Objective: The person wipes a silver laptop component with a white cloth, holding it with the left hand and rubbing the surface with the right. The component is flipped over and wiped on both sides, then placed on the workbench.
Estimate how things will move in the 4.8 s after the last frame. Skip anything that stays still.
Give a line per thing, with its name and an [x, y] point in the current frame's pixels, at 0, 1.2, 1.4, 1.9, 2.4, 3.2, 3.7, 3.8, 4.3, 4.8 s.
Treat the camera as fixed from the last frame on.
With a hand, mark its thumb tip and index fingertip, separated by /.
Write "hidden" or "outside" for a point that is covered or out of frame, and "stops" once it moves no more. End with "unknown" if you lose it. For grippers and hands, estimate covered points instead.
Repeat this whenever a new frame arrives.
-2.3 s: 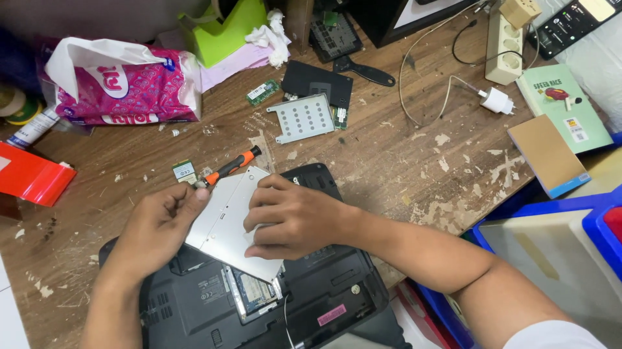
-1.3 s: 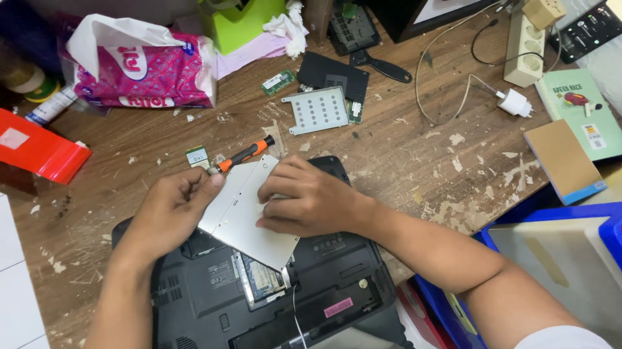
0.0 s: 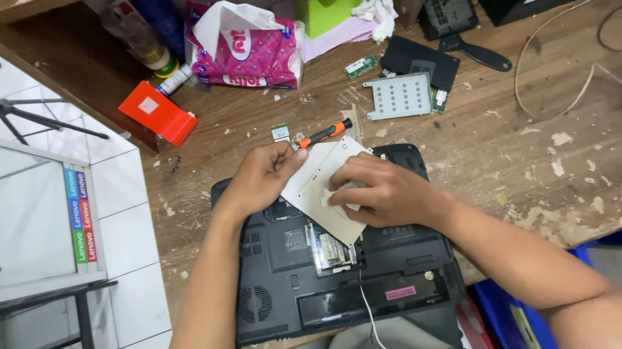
white wiping tissue: [330, 198] [366, 234] [347, 234] [348, 220] [353, 199] [366, 180] [370, 188] [369, 199] [372, 203] [387, 187]
right hand: [342, 199]/[335, 206] [349, 238]/[353, 244] [337, 227]/[336, 235] [334, 218]/[328, 224] [344, 198]/[348, 203] [359, 180]/[361, 185] [360, 189]/[363, 193] [362, 196]/[364, 201] [365, 200]/[367, 203] [383, 193]/[383, 194]

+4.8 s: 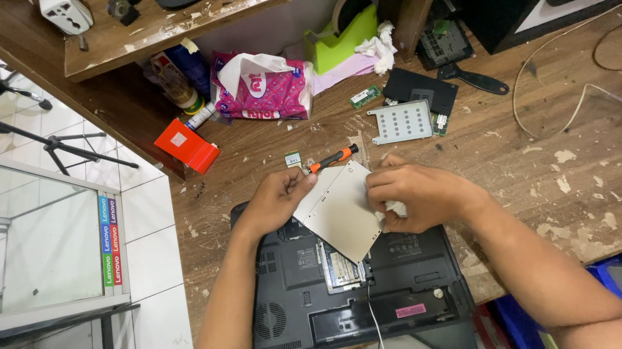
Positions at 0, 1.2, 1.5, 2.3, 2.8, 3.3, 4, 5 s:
white wiping tissue: [394, 207] [397, 205] [394, 211] [392, 216] [391, 203] [377, 204] [362, 203] [333, 182]
right hand: [390, 213]/[390, 213] [395, 210]/[397, 211] [388, 213]/[391, 216] [386, 216]/[386, 219] [386, 204]/[386, 206] [366, 207]/[367, 207] [353, 204]/[352, 205] [338, 240]/[329, 203]

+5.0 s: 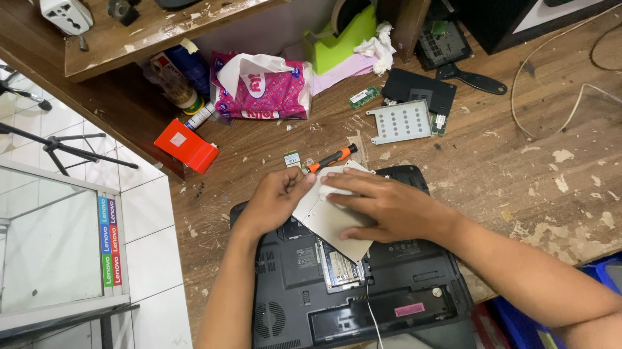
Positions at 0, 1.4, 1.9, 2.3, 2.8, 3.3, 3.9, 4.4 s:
white wiping tissue: [332, 181] [319, 201] [317, 212] [318, 212] [325, 206] [320, 214] [323, 210] [327, 218]
right hand: [337, 239]/[328, 203] [345, 272]/[319, 216] [344, 278]/[319, 226] [347, 277]/[318, 226] [352, 268]/[327, 215] [352, 278]/[324, 226] [351, 269]/[327, 221] [352, 274]/[330, 231]

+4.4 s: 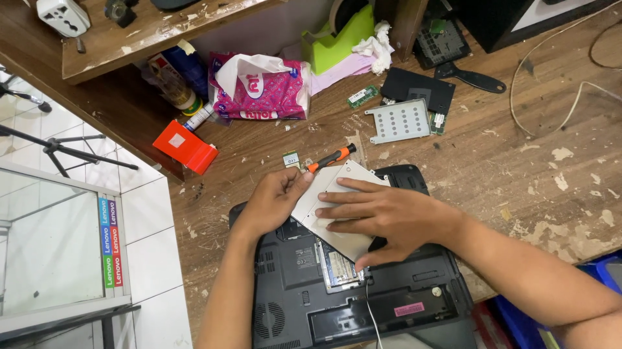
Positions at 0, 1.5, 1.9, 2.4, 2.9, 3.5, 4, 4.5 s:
white wiping tissue: [326, 218] [338, 227] [348, 233] [355, 237] [372, 248] [377, 238] [372, 236] [375, 216]
left hand: [309, 172]/[300, 198] [309, 172]/[300, 196] [310, 172]/[300, 197] [309, 173]/[301, 198] [309, 174]/[300, 198] [310, 174]/[301, 199] [310, 174]/[301, 198] [320, 185]/[307, 197]
right hand: [351, 275]/[329, 232] [356, 272]/[344, 238] [354, 248]/[354, 240] [352, 242]/[354, 245] [358, 252]/[363, 259] [363, 238]/[379, 244] [363, 234]/[382, 238] [369, 218]/[388, 219]

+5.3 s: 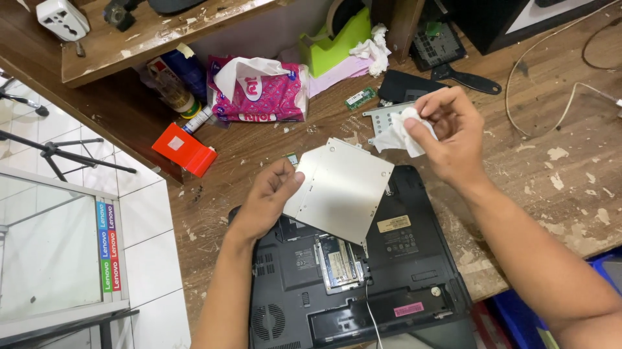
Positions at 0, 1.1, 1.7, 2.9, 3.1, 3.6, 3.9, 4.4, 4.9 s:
silver laptop optical drive: [339, 190] [315, 156] [286, 135] [307, 153] [315, 158] [316, 159] [314, 155] [292, 143] [302, 142]
white wiping tissue: [403, 134] [374, 186] [360, 197] [379, 159] [363, 175] [358, 172] [396, 131] [378, 146] [343, 191]
left hand: [301, 172]/[295, 185] [265, 157]/[265, 171] [251, 146]/[241, 126] [286, 164]/[263, 138] [298, 173]/[268, 139] [301, 176]/[269, 139] [296, 173]/[266, 137] [279, 158]/[244, 139] [291, 172]/[249, 147]
right hand: [408, 118]/[428, 114] [362, 176]/[370, 164] [354, 190]/[356, 177] [373, 155]/[370, 157] [358, 170]/[358, 172] [359, 175]/[358, 181] [393, 126]/[391, 126] [377, 143]/[382, 137] [353, 191]/[348, 201]

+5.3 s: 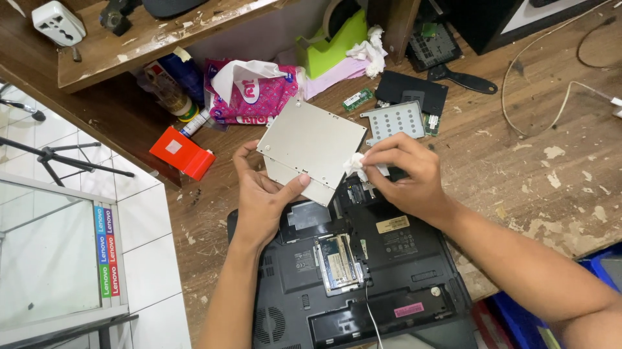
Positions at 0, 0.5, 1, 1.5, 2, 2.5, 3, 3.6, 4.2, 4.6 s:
silver laptop optical drive: [311, 150] [313, 151] [311, 149] [305, 146] [325, 157] [364, 95] [375, 90] stops
white wiping tissue: [360, 166] [333, 213] [373, 150] [397, 158] [422, 166] stops
left hand: [295, 182]/[255, 151] [296, 184]/[258, 150] [295, 180]/[258, 146] [286, 174]/[252, 142] [294, 174]/[268, 131] [285, 163]/[285, 147] [286, 163]/[288, 151] stops
right hand: [361, 161]/[360, 164] [343, 214]/[340, 221] [369, 151]/[368, 154] [385, 156]/[383, 145] [373, 157]/[359, 160] [403, 110]/[396, 115] stops

